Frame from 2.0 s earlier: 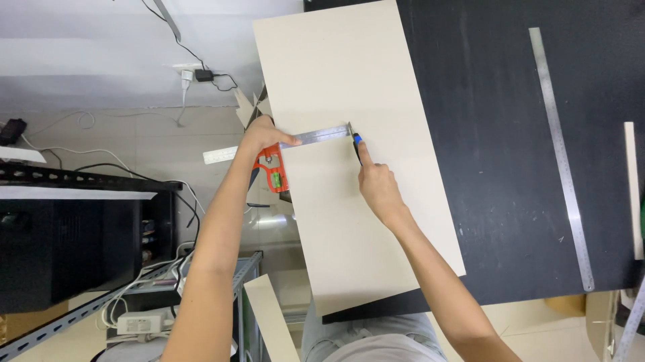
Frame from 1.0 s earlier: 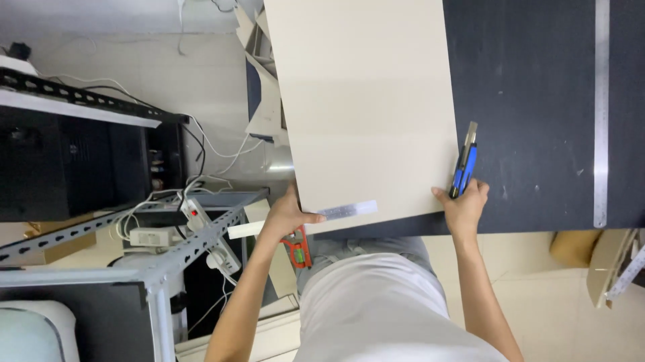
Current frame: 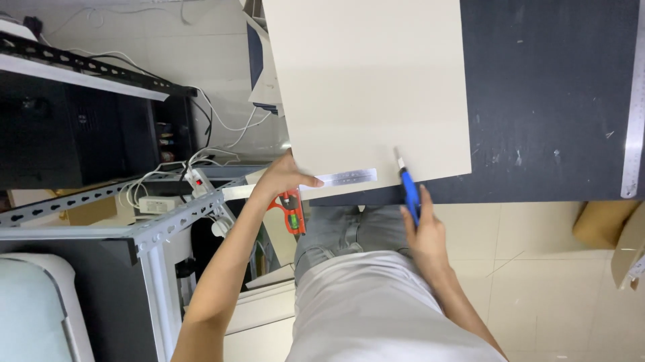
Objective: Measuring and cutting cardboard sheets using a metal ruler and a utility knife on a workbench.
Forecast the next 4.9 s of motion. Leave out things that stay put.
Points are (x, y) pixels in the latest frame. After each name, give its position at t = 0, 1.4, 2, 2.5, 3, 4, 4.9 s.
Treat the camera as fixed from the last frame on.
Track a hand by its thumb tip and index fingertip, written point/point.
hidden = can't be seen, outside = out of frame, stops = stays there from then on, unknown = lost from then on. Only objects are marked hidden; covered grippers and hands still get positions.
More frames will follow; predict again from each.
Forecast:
large beige cardboard sheet: (371, 60) (377, 70) (374, 67) (374, 68) (368, 70) (368, 70) (472, 106)
blue utility knife: (408, 189) (488, 156) (485, 159) (483, 160) (463, 157) (385, 187) outside
orange combination square: (292, 198) (285, 173) (285, 168) (283, 167) (282, 164) (281, 164) (261, 161)
left hand: (332, 188)/(309, 157) (309, 154)/(320, 138) (299, 154)/(305, 139) (304, 157)/(299, 138) (307, 153)/(302, 141) (307, 153)/(303, 142) (268, 139)/(265, 124)
right hand: (405, 211)/(421, 188) (477, 160)/(476, 171) (474, 164)/(472, 178) (463, 166)/(465, 169) (442, 176)/(453, 170) (385, 213)/(389, 182) outside

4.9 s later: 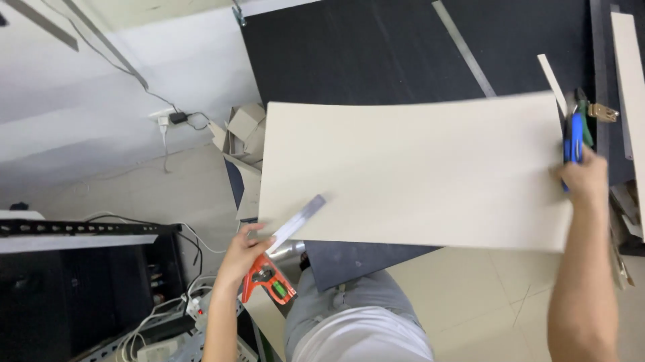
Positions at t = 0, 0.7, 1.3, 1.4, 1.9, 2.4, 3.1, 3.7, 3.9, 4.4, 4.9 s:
large beige cardboard sheet: (413, 173) (369, 128) (371, 172) (356, 175) (338, 163) (336, 157) (327, 150) (327, 150) (336, 162) (333, 148) (328, 133)
blue utility knife: (573, 136) (401, 199) (443, 186) (429, 181) (409, 170) (409, 169) (311, 81) (316, 90) (383, 133) (437, 204) (427, 178)
orange combination square: (270, 259) (302, 271) (269, 206) (262, 189) (239, 114) (240, 102) (244, 101) (246, 108) (255, 140) (290, 244) (274, 191)
left hand: (273, 239)/(267, 229) (306, 250)/(312, 249) (269, 190)/(271, 193) (266, 171)/(270, 174) (253, 94)/(230, 78) (257, 83)/(233, 62) (263, 86)/(250, 83) (265, 92)/(252, 84) (276, 124)/(264, 106) (307, 228)/(285, 208) (287, 172)/(266, 153)
right hand: (559, 173)/(563, 147) (383, 202)/(396, 191) (435, 202)/(445, 176) (424, 199)/(431, 173) (412, 191)/(412, 166) (410, 190)/(411, 161) (315, 102)/(317, 78) (320, 104)/(319, 86) (377, 154)/(391, 157) (418, 228)/(439, 227) (405, 202)/(426, 200)

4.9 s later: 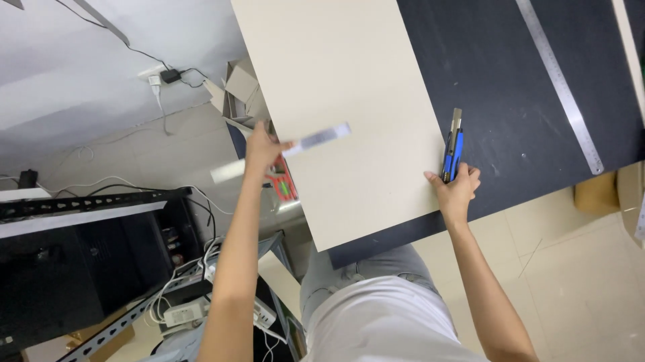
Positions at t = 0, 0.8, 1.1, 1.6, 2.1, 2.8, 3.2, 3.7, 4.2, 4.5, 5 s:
large beige cardboard sheet: (338, 96) (339, 98) (339, 98) (339, 98) (339, 98) (339, 98) (339, 98) (339, 98) (341, 89) (342, 95) (359, 90)
blue utility knife: (453, 148) (349, 108) (344, 101) (425, 137) (442, 195) (402, 249) (470, 220) (543, 144) (617, 112) (643, 112) outside
orange combination square: (279, 166) (263, 122) (264, 122) (270, 151) (310, 250) (314, 250) (298, 238) (526, 142) (638, 106) (635, 114) outside
left hand: (292, 145)/(268, 122) (284, 105)/(259, 92) (284, 105)/(257, 91) (293, 130)/(268, 108) (330, 230)/(301, 204) (330, 230)/(301, 207) (291, 212)/(288, 206) (505, 138)/(496, 131) (323, 173)/(292, 172) (332, 179)/(303, 184) (358, 181)/(332, 188)
right hand: (426, 176)/(450, 173) (356, 132)/(356, 105) (353, 122)/(349, 95) (414, 162)/(427, 164) (430, 214)/(445, 213) (410, 280)/(398, 249) (446, 248)/(457, 244) (505, 174)/(518, 172) (590, 135)/(618, 133) (606, 134)/(630, 133) outside

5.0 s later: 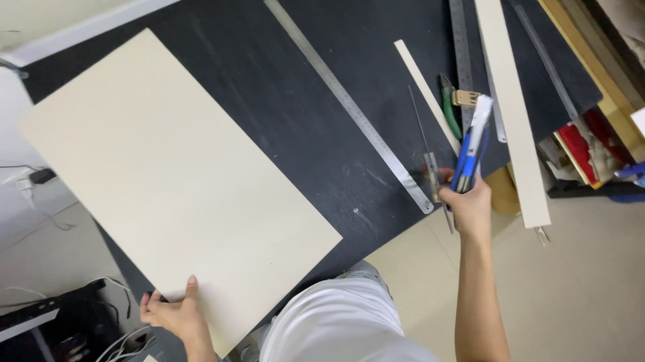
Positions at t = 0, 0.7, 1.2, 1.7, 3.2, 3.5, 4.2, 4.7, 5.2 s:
large beige cardboard sheet: (176, 186) (172, 184) (175, 185) (182, 186) (216, 161) (228, 158) (229, 136) (231, 141) (231, 141)
blue utility knife: (471, 149) (481, 160) (502, 147) (412, 128) (383, 146) (386, 139) (323, 186) (297, 181) (247, 148)
orange combination square: (432, 171) (411, 208) (420, 183) (433, 132) (439, 136) stops
long steel ruler: (348, 104) (348, 104) (348, 104) (348, 104) (323, 86) (304, 97) (210, 149) (211, 142) (200, 137)
left hand: (192, 278)/(162, 293) (190, 279)/(161, 294) (191, 278)/(163, 294) (192, 276)/(164, 291) (216, 261)/(198, 264) (231, 247)/(211, 249) (243, 215)/(220, 199) (210, 142)/(165, 109) (204, 142)/(153, 100)
right hand: (444, 191)/(444, 174) (468, 226)/(467, 208) (465, 204)/(475, 192) (419, 160)/(426, 151) (382, 183)/(393, 172) (360, 175)/(373, 167) (309, 220)/(322, 208) (299, 189)/(287, 182) (254, 161)/(249, 140)

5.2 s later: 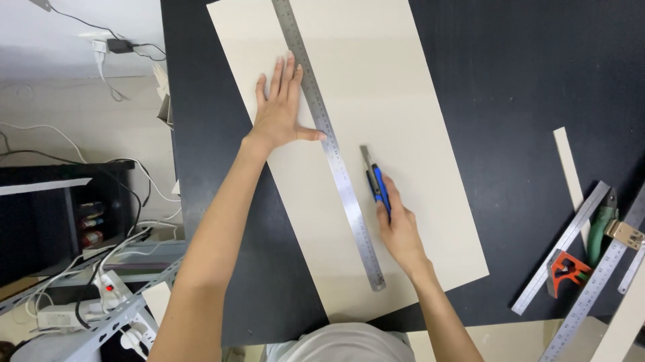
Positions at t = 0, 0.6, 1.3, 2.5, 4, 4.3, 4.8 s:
blue utility knife: (377, 184) (368, 187) (386, 197) (389, 206) stops
long steel ruler: (328, 136) (328, 135) (333, 137) (355, 130) (355, 133) stops
left hand: (327, 141)/(298, 67) (327, 141)/(299, 65) (330, 141)/(300, 65) (352, 140)/(322, 65) stops
right hand: (380, 205)/(383, 174) (374, 220)/(377, 186) (394, 236)/(395, 203) (408, 242)/(391, 203) stops

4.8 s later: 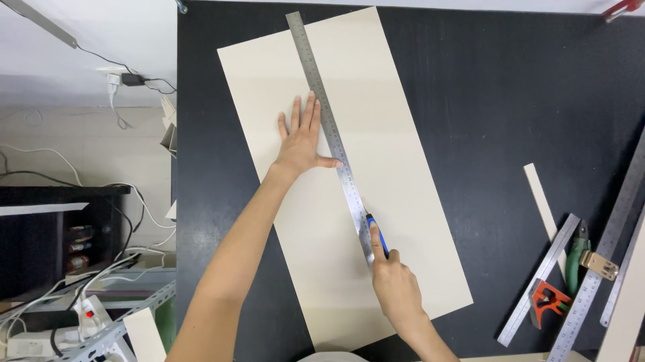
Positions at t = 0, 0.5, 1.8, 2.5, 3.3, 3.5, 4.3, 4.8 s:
blue utility knife: (375, 230) (377, 228) (378, 247) (311, 36) (325, 29) (309, 39) (371, 161) (312, 39)
right hand: (389, 268)/(376, 229) (385, 262)/(377, 225) (408, 286)/(383, 245) (318, 56)/(312, 36) (335, 66)/(331, 36) (316, 66)/(312, 40) (377, 183)/(369, 161) (313, 61)/(309, 39)

